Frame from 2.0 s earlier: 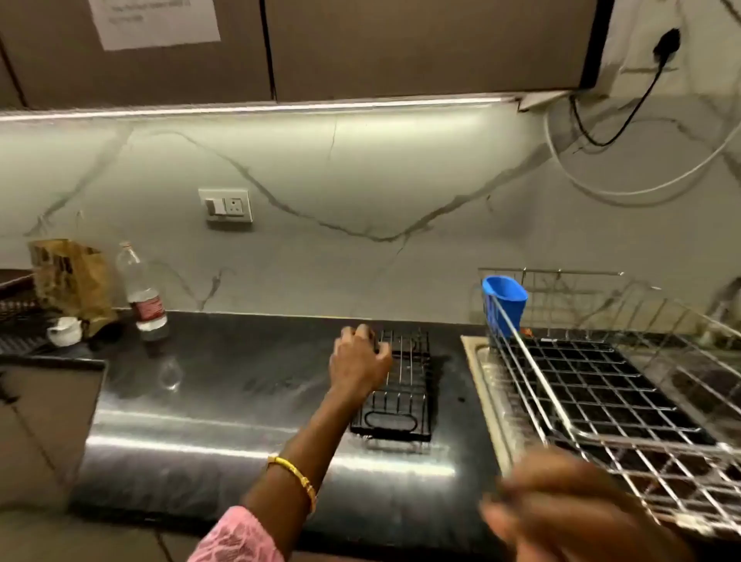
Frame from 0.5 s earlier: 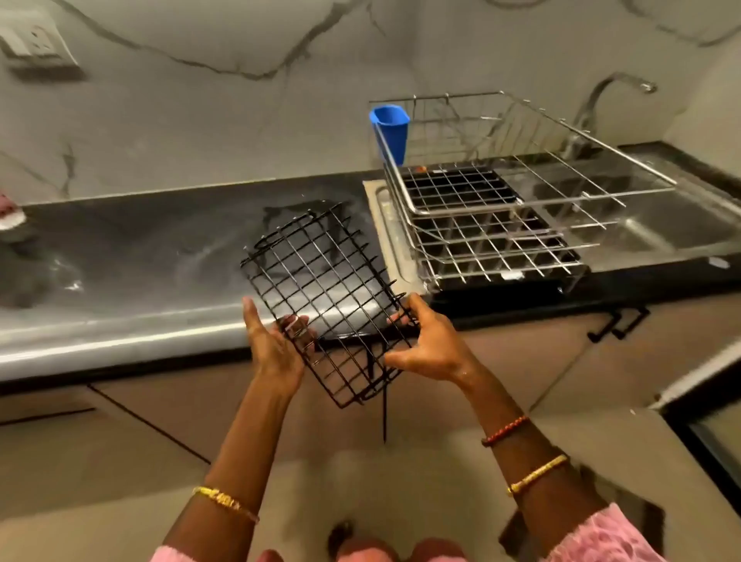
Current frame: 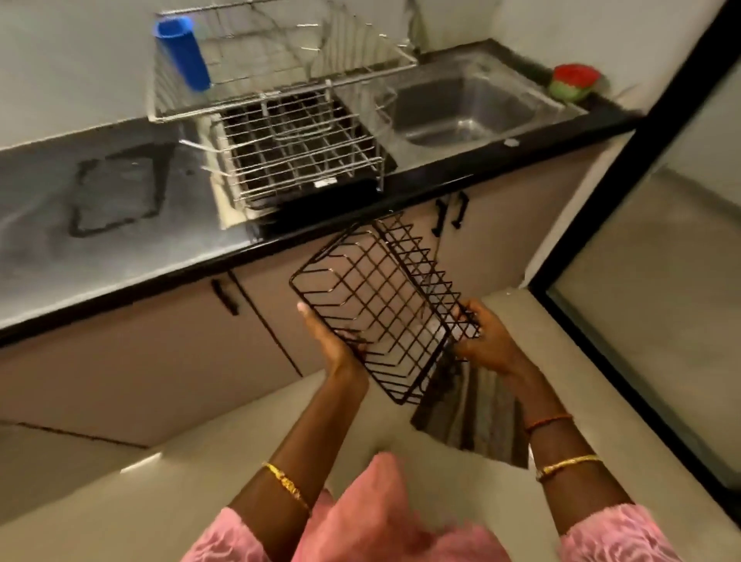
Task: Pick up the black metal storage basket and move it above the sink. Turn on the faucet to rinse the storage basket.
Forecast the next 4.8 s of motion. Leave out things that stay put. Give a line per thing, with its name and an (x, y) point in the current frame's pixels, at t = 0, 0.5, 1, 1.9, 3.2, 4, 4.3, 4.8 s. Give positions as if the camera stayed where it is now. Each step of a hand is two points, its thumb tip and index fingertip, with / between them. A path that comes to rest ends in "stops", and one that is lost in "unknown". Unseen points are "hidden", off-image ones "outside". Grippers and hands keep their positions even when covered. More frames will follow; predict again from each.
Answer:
black wire storage basket: (386, 308) (545, 179) (540, 44) (476, 72) (446, 82) (455, 76) (449, 70) (447, 79)
chrome faucet handle: (408, 50) (408, 50) (408, 50) (408, 50) (414, 49) (428, 27) stops
left hand: (303, 298)/(352, 307) (500, 135)/(521, 160) (474, 15)/(504, 35) (460, 25)/(476, 31) (415, 61)/(435, 58) (439, 30)/(453, 41) (429, 30)/(442, 39) (408, 48)/(411, 62)
right hand: (455, 352)/(450, 320) (592, 209)/(597, 190) (584, 32)/(575, 46) (479, 74)/(482, 79) (412, 53)/(414, 59) (459, 32)/(449, 38) (441, 30)/(432, 43) (417, 25)/(425, 39)

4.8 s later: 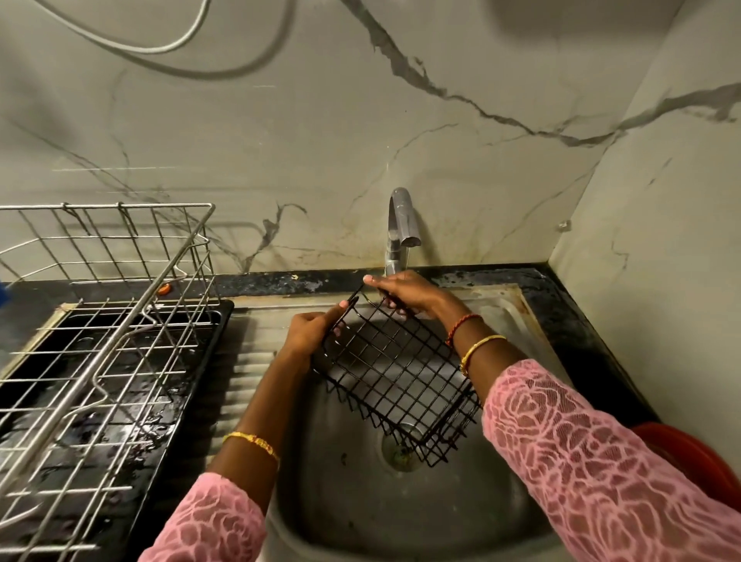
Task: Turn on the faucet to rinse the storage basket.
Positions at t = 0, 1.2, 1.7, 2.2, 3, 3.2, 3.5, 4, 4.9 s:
black wire storage basket: (396, 373) (418, 358) (422, 359) (402, 361) (390, 385) (388, 378) (384, 379) (372, 387) (387, 396)
left hand: (343, 304)/(343, 325) (416, 291)/(423, 285) (376, 316)/(373, 338) (364, 327)/(357, 357) (351, 315)/(367, 337) (329, 314)/(339, 341) (305, 329)/(315, 354) (282, 352)/(290, 379) (314, 347)/(330, 369)
right hand: (365, 276)/(376, 297) (481, 342)/(473, 346) (477, 354)/(465, 349) (474, 324)/(448, 337) (373, 335)/(368, 330) (364, 337)/(356, 318) (412, 287)/(405, 287) (377, 295)/(382, 275) (442, 333)/(434, 332)

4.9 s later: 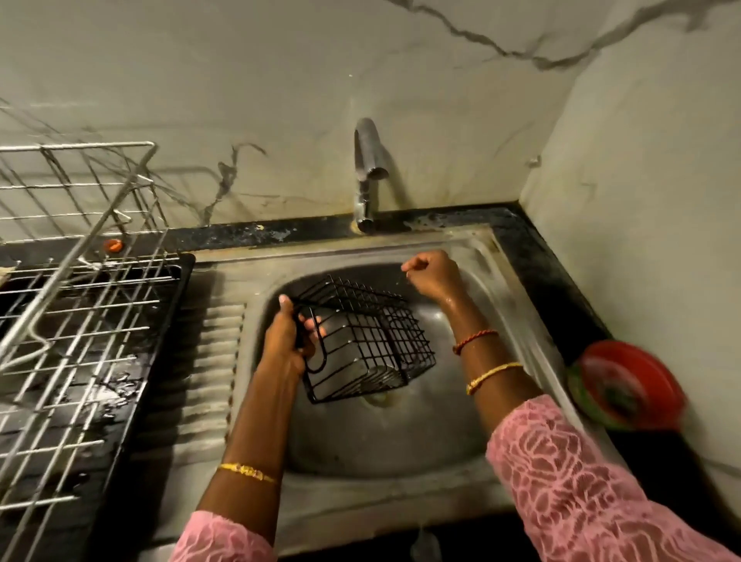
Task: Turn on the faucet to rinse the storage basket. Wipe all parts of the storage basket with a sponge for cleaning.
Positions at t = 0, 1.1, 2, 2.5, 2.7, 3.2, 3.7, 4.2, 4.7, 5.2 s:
black wire storage basket: (365, 340) (416, 373) (419, 379) (418, 389) (395, 368) (398, 370) (393, 365) (369, 320) (380, 340) (383, 341)
small green sponge: (617, 394) hidden (514, 332) (380, 301) (374, 342) (369, 301) (366, 286) (357, 342) (397, 344) (383, 318)
left hand: (286, 296)/(305, 316) (361, 309)/(382, 329) (351, 309)/(405, 343) (304, 293)/(402, 320) (290, 303)/(381, 302) (308, 299)/(387, 300) (316, 287)/(385, 286) (313, 291)/(372, 281) (353, 296)/(370, 282) (353, 301)/(377, 292)
right hand: (417, 275)/(409, 275) (593, 380)/(594, 361) (496, 317)/(494, 305) (370, 292)/(356, 278) (367, 343)/(353, 328) (364, 312)/(352, 302) (363, 273)/(358, 264) (364, 344)/(354, 331) (400, 323)/(393, 311) (388, 296)/(380, 283)

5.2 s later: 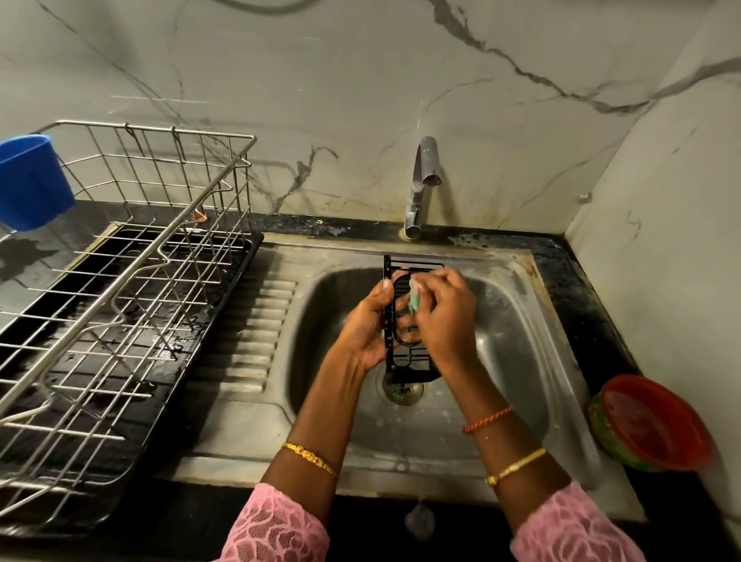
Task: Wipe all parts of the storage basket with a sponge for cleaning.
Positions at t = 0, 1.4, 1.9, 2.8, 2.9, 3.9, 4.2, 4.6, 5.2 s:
black wire storage basket: (411, 322) (399, 342) (403, 330) (396, 340) (397, 336) (395, 333) (397, 338) (397, 338) (410, 319)
small green sponge: (415, 297) (389, 269) (417, 273) (416, 293) (435, 301) (457, 316) (411, 306) (426, 310) (444, 278)
left hand: (391, 282)/(412, 279) (392, 290)/(414, 287) (403, 311)/(414, 285) (407, 315)/(416, 296) (406, 310)/(417, 295) (385, 286)/(394, 291) (387, 287)/(392, 294) (385, 287)/(390, 295) (393, 290)/(400, 267)
right hand: (422, 283)/(416, 271) (396, 262)/(390, 250) (418, 265)/(415, 253) (421, 292)/(416, 279) (436, 297)/(431, 284) (462, 317)/(459, 303) (424, 314)/(415, 299) (428, 311)/(418, 301) (445, 280)/(437, 266)

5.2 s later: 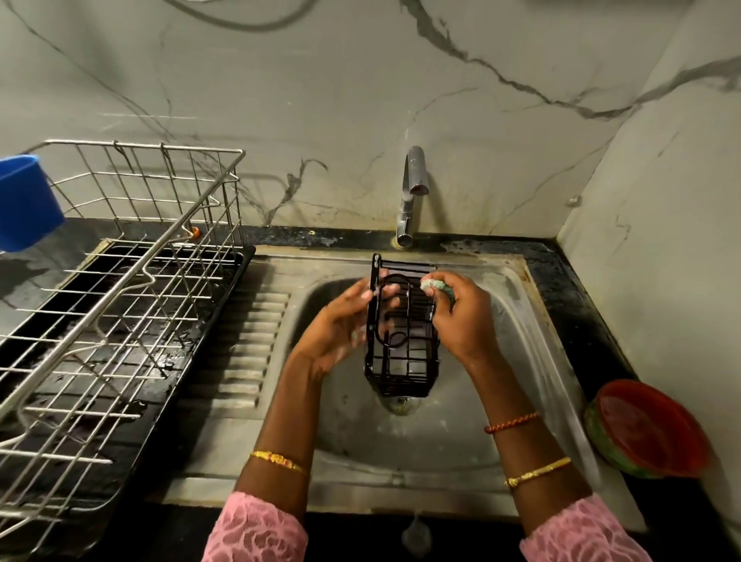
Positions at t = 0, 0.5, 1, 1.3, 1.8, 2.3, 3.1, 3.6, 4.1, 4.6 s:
black wire storage basket: (402, 328) (403, 337) (398, 337) (394, 339) (396, 348) (390, 332) (402, 346) (396, 339) (383, 339) (377, 344)
small green sponge: (434, 286) (439, 283) (387, 325) (408, 313) (425, 320) (414, 300) (394, 305) (409, 311) (408, 303) (391, 325)
left hand: (383, 300)/(390, 276) (371, 287)/(385, 316) (368, 282)/(387, 329) (383, 288)/(390, 321) (371, 294)/(378, 324) (358, 282)/(365, 313) (380, 292)/(385, 319) (373, 289)/(376, 318) (357, 289)/(364, 316) (348, 293)/(358, 317)
right hand: (435, 288)/(427, 274) (439, 282)/(438, 268) (402, 329)/(383, 311) (432, 315)/(410, 304) (436, 325)/(426, 314) (425, 298)/(418, 287) (407, 307)/(394, 297) (416, 314)/(407, 303) (412, 303)/(405, 293) (401, 324)/(387, 317)

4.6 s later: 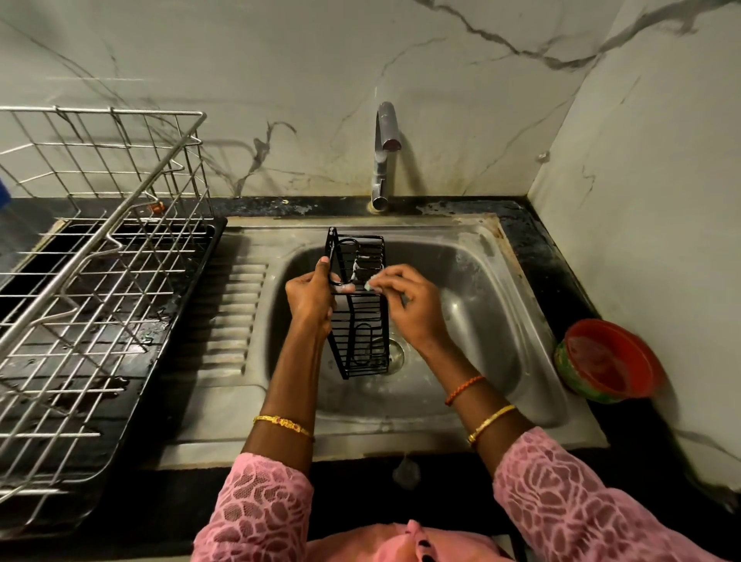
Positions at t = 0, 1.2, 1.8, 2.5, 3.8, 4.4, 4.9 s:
black wire storage basket: (359, 305) (360, 327) (375, 327) (377, 324) (396, 315) (380, 310) (387, 308)
small green sponge: (372, 285) (337, 275) (361, 276) (397, 280) (401, 248) (417, 221) (407, 209)
left hand: (327, 257)/(338, 280) (351, 268)/(360, 270) (354, 262)/(367, 271) (352, 264)/(369, 272) (357, 278)/(399, 313) (363, 279)/(360, 315) (382, 256)/(372, 293)
right hand: (382, 283)/(367, 277) (361, 270)/(345, 257) (389, 290)/(361, 274) (405, 293)/(390, 288) (410, 240)/(396, 229) (412, 219)/(413, 211) (428, 223)/(410, 200)

